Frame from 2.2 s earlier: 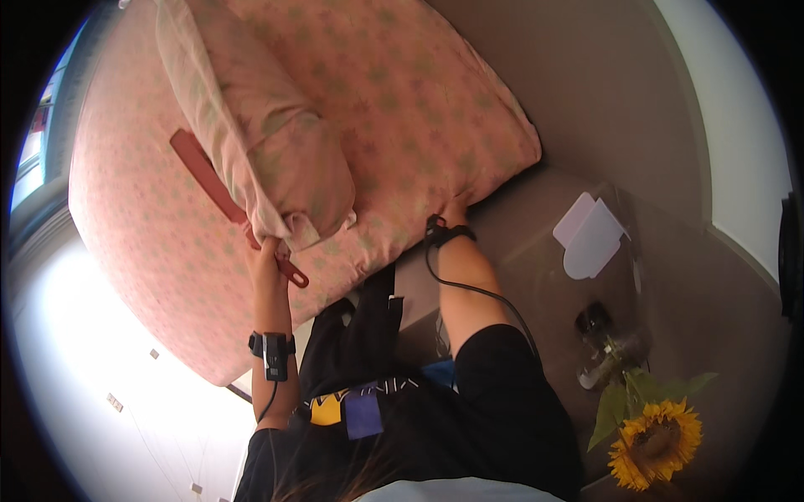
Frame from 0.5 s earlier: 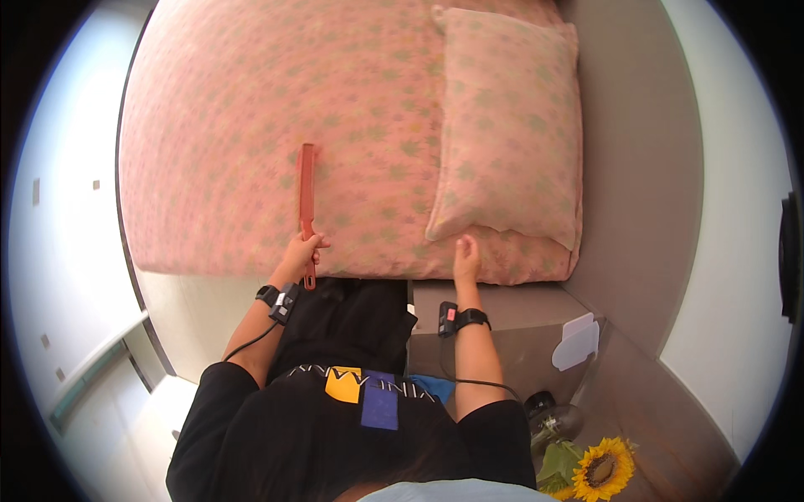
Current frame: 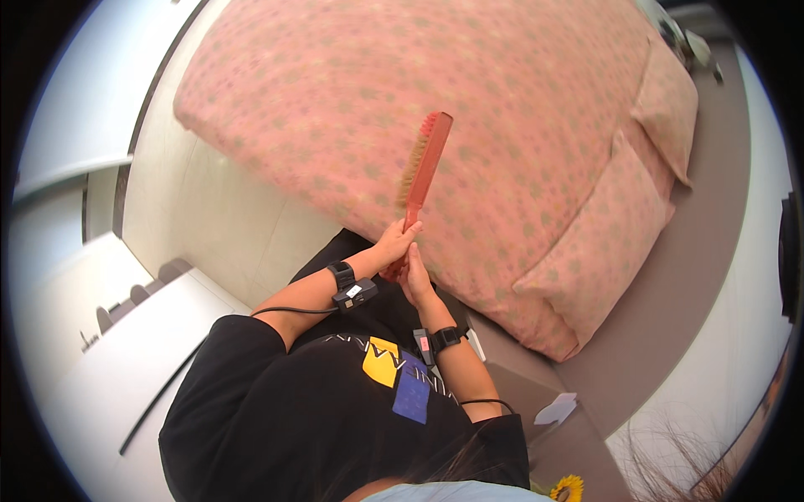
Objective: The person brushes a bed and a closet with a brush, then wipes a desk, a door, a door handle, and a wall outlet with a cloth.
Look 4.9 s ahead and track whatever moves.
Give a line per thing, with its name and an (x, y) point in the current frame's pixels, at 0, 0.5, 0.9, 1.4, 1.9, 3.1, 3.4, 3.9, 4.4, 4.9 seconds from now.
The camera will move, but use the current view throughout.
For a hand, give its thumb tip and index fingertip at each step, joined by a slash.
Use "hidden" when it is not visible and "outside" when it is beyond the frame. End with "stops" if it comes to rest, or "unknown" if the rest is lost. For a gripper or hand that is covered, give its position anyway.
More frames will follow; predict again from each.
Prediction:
red bed brush: (420, 186) (403, 141) (267, 198) (233, 144) (225, 144) (141, 235) (148, 338) (192, 374) (186, 369) (189, 355)
white wardrobe door with black handle: (170, 320) (170, 320) (170, 320) (170, 320) (170, 320) (170, 320) (170, 320) (170, 320) (170, 320) (106, 366)
left hand: (419, 224)/(416, 229) (258, 220)/(267, 220) (239, 272)/(248, 272) (202, 274)/(211, 274) (194, 285)/(203, 284) (160, 302)/(165, 297) (135, 312)/(136, 301) (176, 345)/(181, 343) (187, 339)/(193, 341) (190, 341)/(194, 341)
right hand: (412, 243)/(394, 245) (396, 191)/(404, 184) (305, 217)/(309, 202) (249, 165)/(255, 151) (234, 147)/(236, 135) (142, 213)/(143, 207) (131, 305)/(131, 306) (139, 335)/(141, 340) (132, 389)/(131, 391) (131, 391)/(132, 388)

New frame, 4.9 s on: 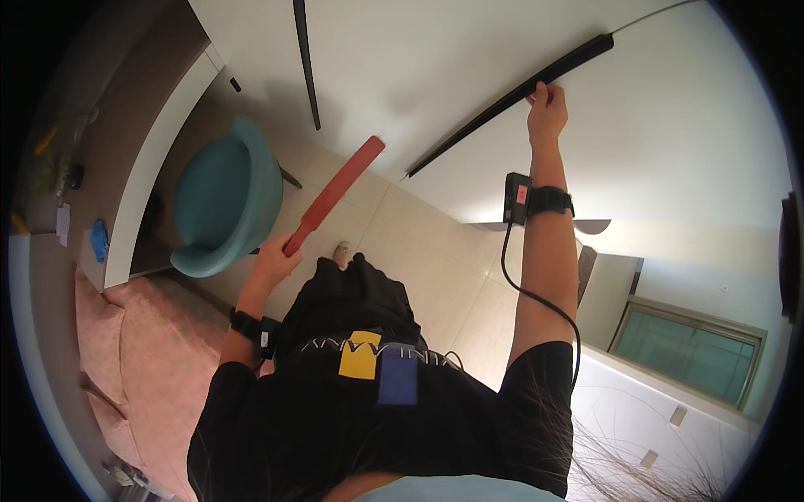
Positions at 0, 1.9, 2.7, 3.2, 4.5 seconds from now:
red bed brush: (329, 198) (447, 121) (378, 61) (395, 31) (424, 12)
white wardrobe door with black handle: (603, 144) (675, 316) (705, 106) (749, 124) (742, 124)
left hand: (301, 248)/(298, 246) (367, 171)/(372, 166) (327, 152)/(328, 146) (329, 97)/(332, 88) (357, 89)/(361, 80)
right hand: (540, 78)/(539, 82) (536, 296)/(561, 278) (546, 99)/(547, 109) (546, 113)/(548, 110) (568, 101)/(569, 103)

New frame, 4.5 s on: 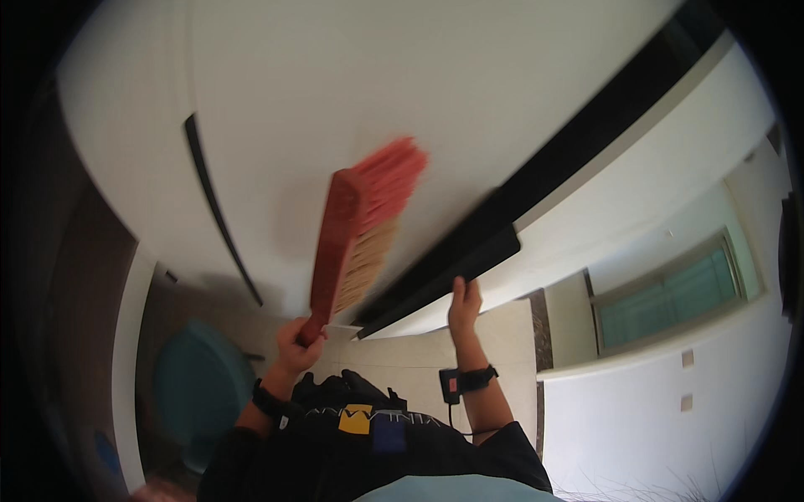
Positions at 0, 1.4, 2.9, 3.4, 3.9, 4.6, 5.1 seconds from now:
red bed brush: (339, 251) (289, 292) hidden hidden hidden hidden hidden
white wardrobe door with black handle: (603, 201) (424, 282) stops
white wardrobe door with black handle: (138, 151) (117, 127) (156, 142) (183, 130) (170, 141) stops
blue cleaning cloth: (107, 452) (107, 452) (107, 452) (107, 452) (107, 452) (107, 452) (102, 427)
left hand: (318, 336)/(317, 326) (202, 208)/(201, 223) (215, 216)/(209, 215) (241, 178)/(237, 182) (197, 376)/(188, 378) (150, 466)/(148, 467) (114, 434)/(104, 433)
right hand: (458, 278)/(459, 276) (375, 332)/(376, 327) (244, 217)/(230, 206) (325, 285)/(319, 288) (322, 326)/(318, 327) (249, 426)/(247, 421) (211, 428)/(211, 422)

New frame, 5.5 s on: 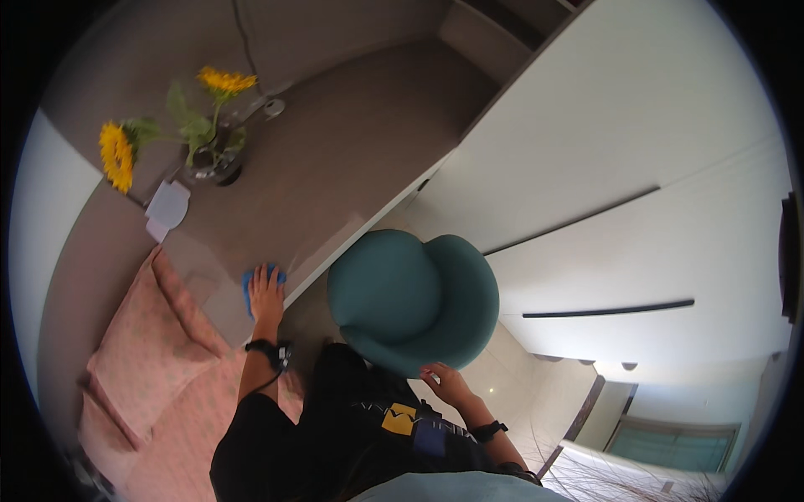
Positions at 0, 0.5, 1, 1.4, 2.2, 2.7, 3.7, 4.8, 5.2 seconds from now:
blue cleaning cloth: (261, 286) (245, 327) (258, 348) (530, 372) (576, 376) (550, 341) (473, 319) (455, 293) (474, 199)
teal tub chair: (412, 301) (412, 301) (412, 301) (412, 301) (412, 301) (412, 301) (409, 311) (387, 288) (456, 244)
left hand: (279, 290)/(273, 272) (261, 325)/(258, 309) (257, 331)/(250, 324) (534, 353)/(531, 348) (513, 344)/(510, 349) (446, 362)/(446, 375) (390, 373)/(384, 374) (383, 350)/(368, 367) (472, 217)/(451, 207)
right hand: (424, 383)/(425, 377) (410, 385)/(413, 381) (463, 396)/(463, 391) (536, 389)/(536, 373) (586, 378)/(577, 368) (555, 335)/(547, 330) (456, 298)/(455, 293) (443, 284)/(435, 276) (479, 196)/(464, 195)

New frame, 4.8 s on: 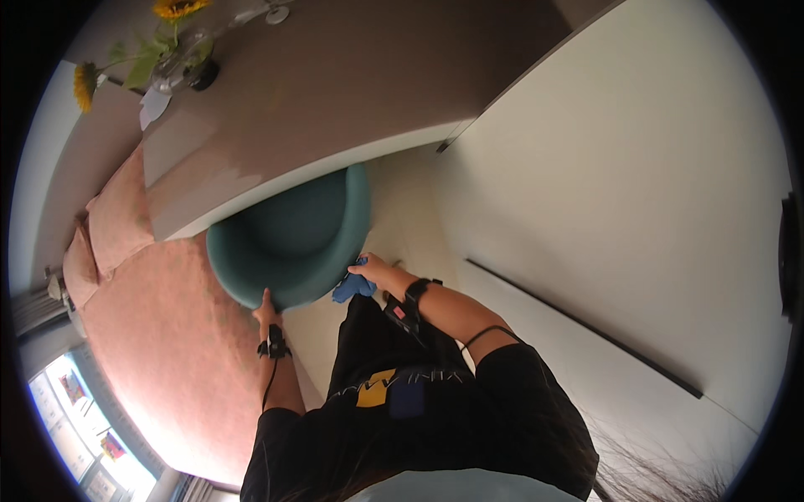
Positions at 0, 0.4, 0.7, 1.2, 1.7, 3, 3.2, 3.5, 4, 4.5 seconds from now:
blue cleaning cloth: (354, 285) (401, 196) (459, 82) hidden hidden hidden hidden hidden hidden hidden
teal tub chair: (289, 235) (192, 205) stops
left hand: (269, 288)/(255, 293) (388, 217)/(376, 190) (466, 91)/(458, 72) unknown
right hand: (348, 268)/(357, 253) (412, 195)/(408, 183) (507, 151)/(488, 132) (520, 208)/(513, 194) (512, 216)/(507, 210) (509, 227)/(502, 223) (504, 231)/(497, 223) (508, 221)/(500, 214) (508, 219)/(500, 212) (509, 209)/(500, 204)

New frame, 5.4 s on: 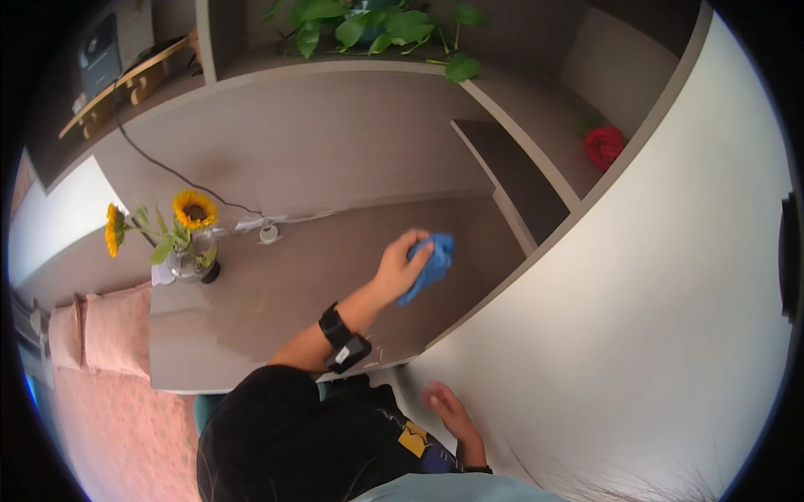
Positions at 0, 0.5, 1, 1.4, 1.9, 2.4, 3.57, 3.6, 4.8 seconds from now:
blue cleaning cloth: (428, 262) (356, 283) (291, 273) (269, 196) (258, 65) (311, 65) (293, 110) (293, 104) (436, 176)
left hand: (429, 246)/(429, 241) (330, 290)/(330, 267) (276, 281)/(280, 266) (244, 283)/(240, 268) (213, 220)/(209, 204) (244, 216)/(239, 203) (235, 275)/(237, 269) (234, 278)/(235, 273) (255, 290)/(262, 289)
right hand: (433, 400)/(431, 384) (375, 269)/(368, 258) (286, 292)/(286, 278) (285, 201)/(284, 183) (269, 90)/(264, 66) (316, 84)/(311, 61) (300, 120)/(295, 108) (299, 114)/(295, 102) (432, 181)/(440, 170)

